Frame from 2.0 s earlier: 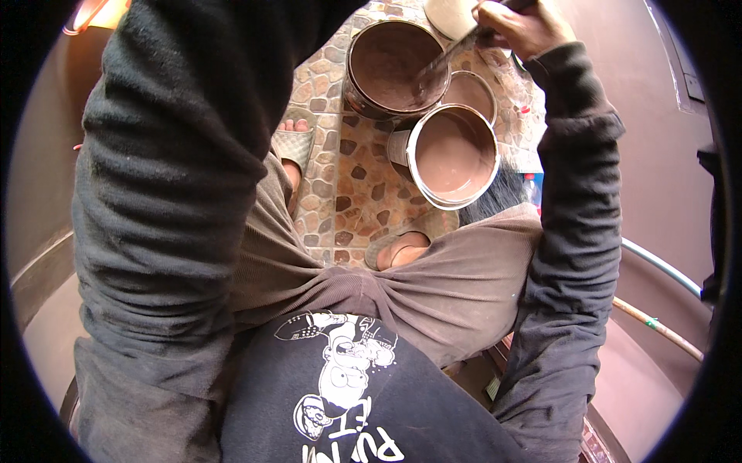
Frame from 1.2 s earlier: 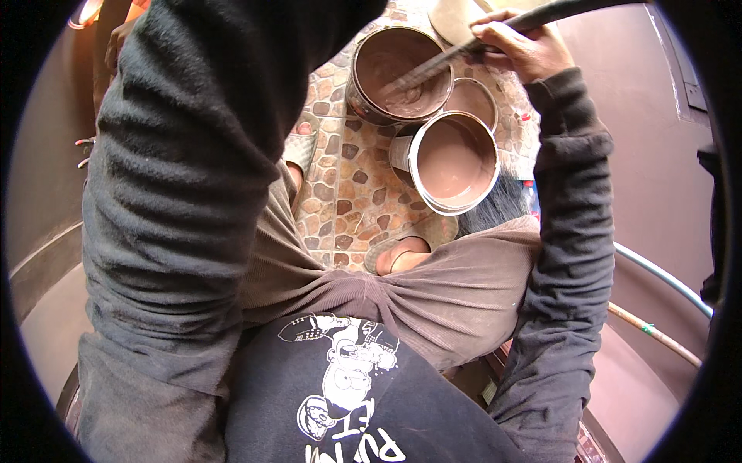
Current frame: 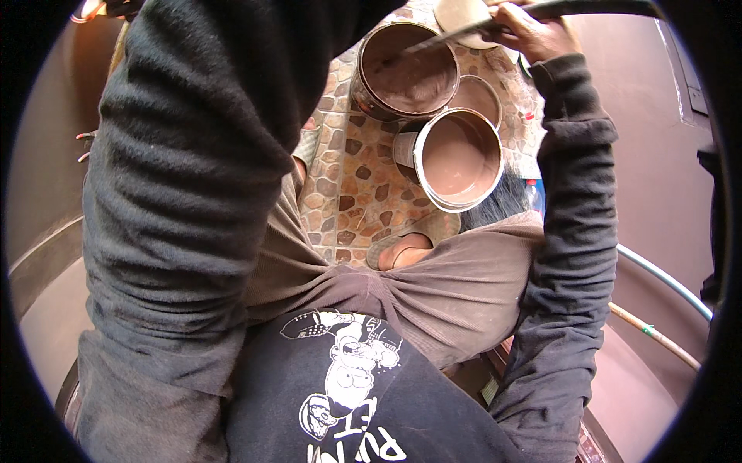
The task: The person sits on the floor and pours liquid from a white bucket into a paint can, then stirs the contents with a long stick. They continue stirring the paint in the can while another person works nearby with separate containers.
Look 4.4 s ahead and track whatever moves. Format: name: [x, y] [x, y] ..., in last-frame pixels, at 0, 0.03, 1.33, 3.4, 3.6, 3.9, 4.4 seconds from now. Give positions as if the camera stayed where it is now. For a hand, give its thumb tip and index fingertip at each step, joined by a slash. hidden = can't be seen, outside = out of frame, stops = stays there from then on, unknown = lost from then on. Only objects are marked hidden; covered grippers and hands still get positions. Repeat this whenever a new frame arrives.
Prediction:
long black stirring stick: [481, 27] [491, 31] [480, 36] [477, 26] [506, 36] [475, 17] [486, 23]
brown paint-stained plastic cup: hidden hidden [359, 60] [343, 18] [240, 26] [86, 96] [86, 96]
right hand: [499, 10]/[494, 13] [497, 14]/[493, 15] [508, 14]/[504, 20] [498, 9]/[494, 15] [492, 20]/[497, 25] outside/[480, 2] [491, 0]/outside

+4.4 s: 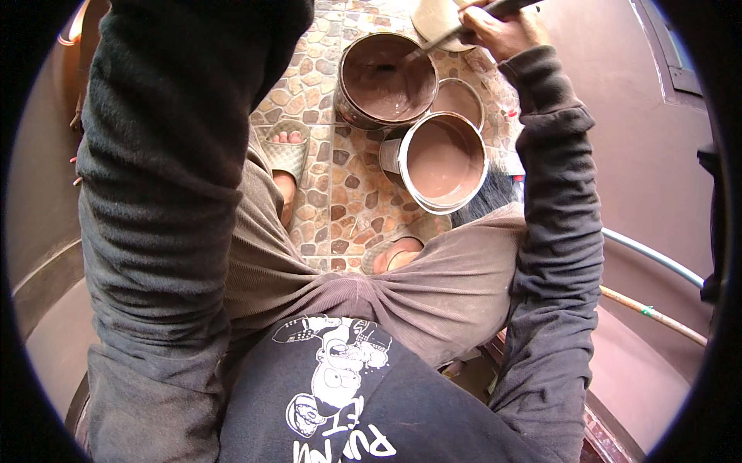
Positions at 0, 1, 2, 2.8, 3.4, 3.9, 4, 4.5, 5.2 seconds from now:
long black stirring stick: [461, 29] [487, 47] [517, 47] [478, 47] [473, 32] [492, 36] [501, 47] [496, 50] [480, 28]
right hand: [465, 6]/[466, 3] [472, 40]/[467, 36] [533, 52]/[520, 39] [469, 29]/[467, 30] [476, 20]/[470, 20] [488, 20]/[487, 23] [491, 29]/[495, 33] [485, 29]/[487, 35] [472, 18]/[469, 19]

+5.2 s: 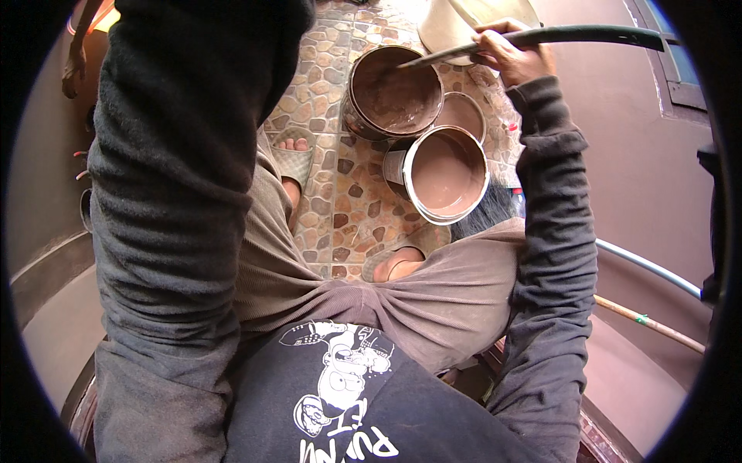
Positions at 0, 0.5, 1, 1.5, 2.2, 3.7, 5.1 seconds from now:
long black stirring stick: [487, 45] [496, 54] [516, 78] [571, 72] [510, 87] [592, 86] [524, 126]
left hand: outside outside [549, 22]/[531, 13] [568, 104]/[550, 87] [586, 117]/[570, 99] [508, 95]/[476, 59] [72, 169]/[71, 171]
right hand: [480, 35]/[476, 35] [486, 42]/[485, 47] [509, 54]/[509, 63] [520, 69]/[518, 73] [514, 64]/[509, 66] [528, 77]/[527, 82] [557, 113]/[560, 111]

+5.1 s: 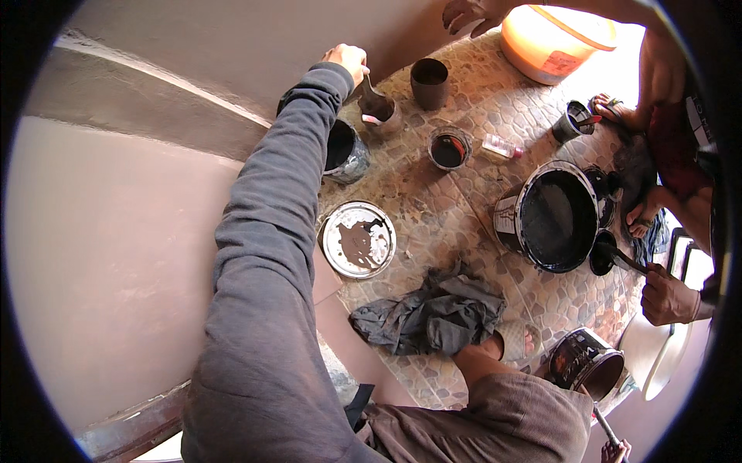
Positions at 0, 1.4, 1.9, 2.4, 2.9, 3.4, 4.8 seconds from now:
long black stirring stick: [610, 434] [601, 438] [603, 444] [595, 439] [597, 438] [596, 440] [634, 419]
paintbrush with red-tipped handle: [373, 96] [371, 101] [378, 93] [362, 81] [360, 82] [398, 100] [398, 100]
left hand: [366, 69]/[360, 65] [368, 95]/[360, 89] [375, 79]/[365, 77] [348, 50]/[340, 51] [343, 53]/[335, 54] [348, 73]/[345, 73] unknown
right hand: [624, 442]/[625, 443] [614, 449]/[618, 446] [614, 453]/[614, 450] [609, 456]/[611, 451] [610, 454]/[613, 449] [609, 454]/[612, 450] [631, 408]/[628, 409]

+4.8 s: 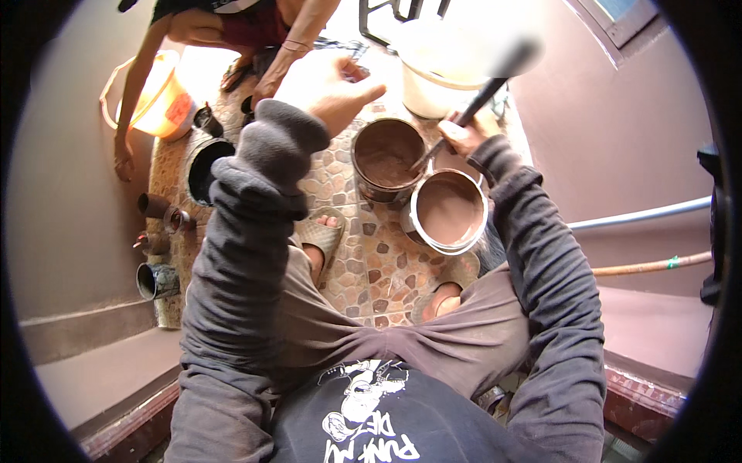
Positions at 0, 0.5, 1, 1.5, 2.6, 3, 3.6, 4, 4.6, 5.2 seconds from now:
long black stirring stick: [466, 117] [444, 95] [428, 98] [438, 106] [391, 47] [395, 41] [428, 79] [438, 109] [468, 108] [451, 124]
left hand: [385, 84]/[355, 82] [378, 85]/[359, 84] [274, 42]/[269, 45] [319, 123]/[307, 126] [357, 135]/[353, 135] [393, 169]/[392, 164] [393, 252]/[395, 242] [410, 311]/[405, 303] [423, 332]/[425, 318] unknown
right hand: [440, 125]/[445, 129] [425, 103]/[431, 95] [408, 106]/[411, 104] [415, 111]/[416, 110] [391, 84]/[396, 78] [396, 76]/[400, 72] [408, 94]/[410, 93] [426, 105]/[426, 110] [447, 107]/[453, 116] [455, 109]/[455, 114]

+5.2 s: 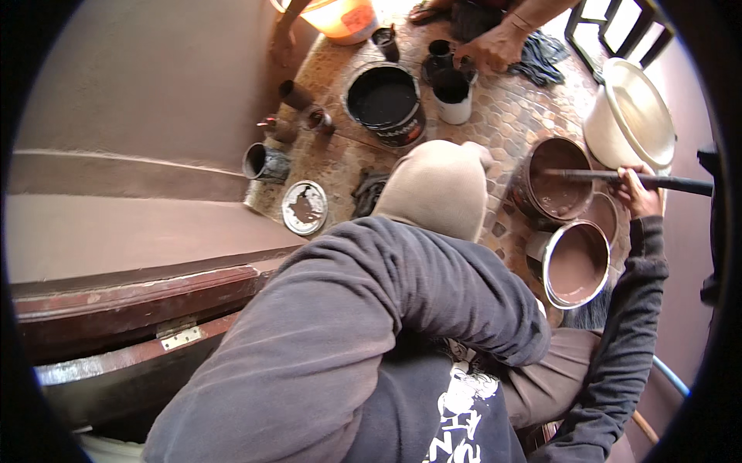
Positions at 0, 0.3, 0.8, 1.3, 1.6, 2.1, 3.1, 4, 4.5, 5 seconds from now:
long black stirring stick: [620, 178] [623, 175] [627, 169] [622, 177] [632, 173] [620, 162] [612, 157] [605, 158] [618, 159] [611, 159]
right hand: [630, 167]/[628, 172] [621, 163]/[619, 168] [621, 158]/[619, 163] [610, 164]/[611, 169] [617, 160]/[618, 164] [608, 154]/[611, 160] [606, 146]/[609, 152] [604, 146]/[602, 153] [611, 147]/[613, 150] [603, 149]/[605, 153]

